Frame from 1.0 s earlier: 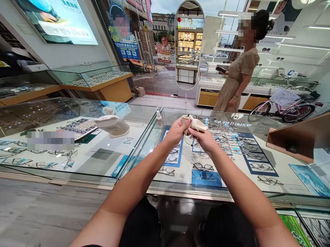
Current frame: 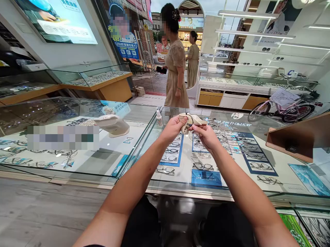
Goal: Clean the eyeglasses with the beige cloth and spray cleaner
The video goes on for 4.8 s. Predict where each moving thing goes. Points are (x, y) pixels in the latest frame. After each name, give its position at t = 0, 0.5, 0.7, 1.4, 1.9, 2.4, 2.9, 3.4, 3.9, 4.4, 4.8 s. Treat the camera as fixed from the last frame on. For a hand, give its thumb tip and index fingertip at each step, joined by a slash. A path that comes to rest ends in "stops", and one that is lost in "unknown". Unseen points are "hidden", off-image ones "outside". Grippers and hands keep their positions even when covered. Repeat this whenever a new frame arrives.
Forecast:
dark thin-framed eyeglasses: (189, 123) (190, 122) (190, 123) (191, 125) (192, 121) (192, 133) (187, 126) (192, 119) (194, 122) stops
beige cleaning cloth: (192, 122) (192, 121) (192, 122) (190, 128) (183, 123) (186, 130) (189, 138) (191, 132) (193, 135) (188, 137) (187, 134)
left hand: (189, 117)/(190, 121) (193, 125)/(191, 121) (193, 122)/(192, 121) (191, 118)/(190, 122) (181, 110)/(183, 114) unknown
right hand: (192, 126)/(190, 128) (193, 125)/(191, 129) (192, 126)/(190, 129) (189, 129)/(187, 130) (203, 120)/(201, 122) (193, 137)/(193, 140) (196, 125)/(194, 127) (193, 122)/(194, 122) (194, 122)/(194, 125) (195, 125)/(192, 124) (195, 126)/(191, 124)

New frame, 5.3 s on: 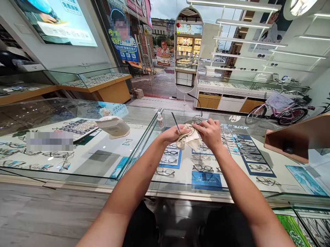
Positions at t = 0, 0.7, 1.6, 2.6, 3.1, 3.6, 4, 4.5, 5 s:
dark thin-framed eyeglasses: (193, 126) (204, 121) (201, 121) stops
beige cleaning cloth: (189, 138) (185, 126) (194, 131) (192, 131) (194, 131) (195, 132) (193, 131) (196, 134) (196, 133)
left hand: (193, 130)/(192, 133) (187, 119)/(186, 121) (196, 127)/(200, 127) (198, 128)/(201, 129) (200, 133)/(201, 132) (198, 123)/(197, 130) (200, 132)/(200, 132) (199, 124)/(199, 133) (200, 127)/(199, 132)
right hand: (197, 127)/(191, 125) (205, 121)/(202, 119) (202, 120)/(200, 120) (198, 122)/(199, 122) (197, 123)/(196, 122) (199, 122)/(196, 123) (199, 122)/(198, 124) stops

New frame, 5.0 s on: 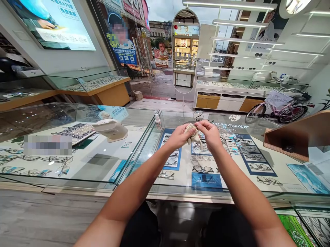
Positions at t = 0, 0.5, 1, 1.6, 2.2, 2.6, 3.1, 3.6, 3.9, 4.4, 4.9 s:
dark thin-framed eyeglasses: (196, 123) (203, 122) (190, 146) (189, 131) (193, 137) stops
beige cleaning cloth: (193, 134) (184, 135) (181, 155) (178, 136) (184, 132) (186, 131) stops
left hand: (197, 128)/(196, 133) (189, 121)/(191, 128) (191, 136)/(190, 144) (188, 126)/(191, 129) (191, 128)/(192, 129) (192, 132)/(192, 132) (193, 127)/(192, 131) (193, 129)/(192, 133) (192, 123)/(187, 133) (194, 129)/(191, 130) (193, 125)/(192, 131)
right hand: (196, 123)/(195, 126) (204, 119)/(204, 122) (193, 157)/(192, 157) (195, 134)/(196, 137) (194, 133)/(194, 135) (193, 135)/(192, 137) (191, 136)/(190, 138) (192, 135)/(191, 138) (191, 135)/(191, 137) (195, 132)/(194, 135) (192, 134)/(191, 137)

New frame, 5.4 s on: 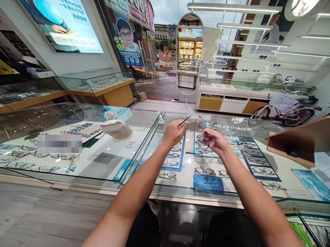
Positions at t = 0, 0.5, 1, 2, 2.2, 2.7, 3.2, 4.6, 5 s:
dark thin-framed eyeglasses: (201, 133) (207, 128) (204, 134) (194, 123) (195, 124) (209, 119) (207, 91) (202, 84) (202, 83)
left hand: (188, 123)/(183, 130) (184, 135)/(180, 127) (201, 138)/(198, 121) (197, 126)/(205, 129) (198, 127)/(207, 130) (197, 127)/(189, 128) (206, 94)/(196, 74) (198, 88)/(187, 75) (201, 91)/(187, 74)
right hand: (205, 130)/(204, 132) (212, 126)/(213, 128) (205, 133)/(206, 134) (196, 137)/(201, 122) (199, 135)/(201, 124) (218, 126)/(219, 115) (222, 101)/(220, 82) (213, 95)/(220, 75) (214, 94)/(221, 76)

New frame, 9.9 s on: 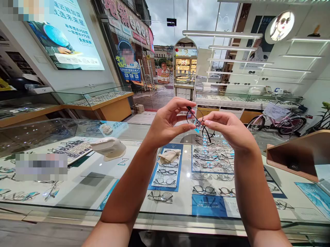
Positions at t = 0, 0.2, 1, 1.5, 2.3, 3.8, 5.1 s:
dark thin-framed eyeglasses: (199, 125) (202, 115) (203, 109) (200, 112) (194, 106) (217, 139) (231, 137)
left hand: (199, 129)/(197, 106) (194, 117)/(189, 99) (170, 98)/(192, 94) (179, 106)/(192, 95) (199, 113)/(196, 117) (224, 140)/(220, 144) (226, 134)/(226, 134)
right hand: (204, 123)/(201, 125) (207, 114)/(205, 117) (205, 112)/(205, 112) (202, 113)/(201, 113) (197, 117)/(193, 115) (229, 142)/(227, 145) (269, 129)/(254, 140)

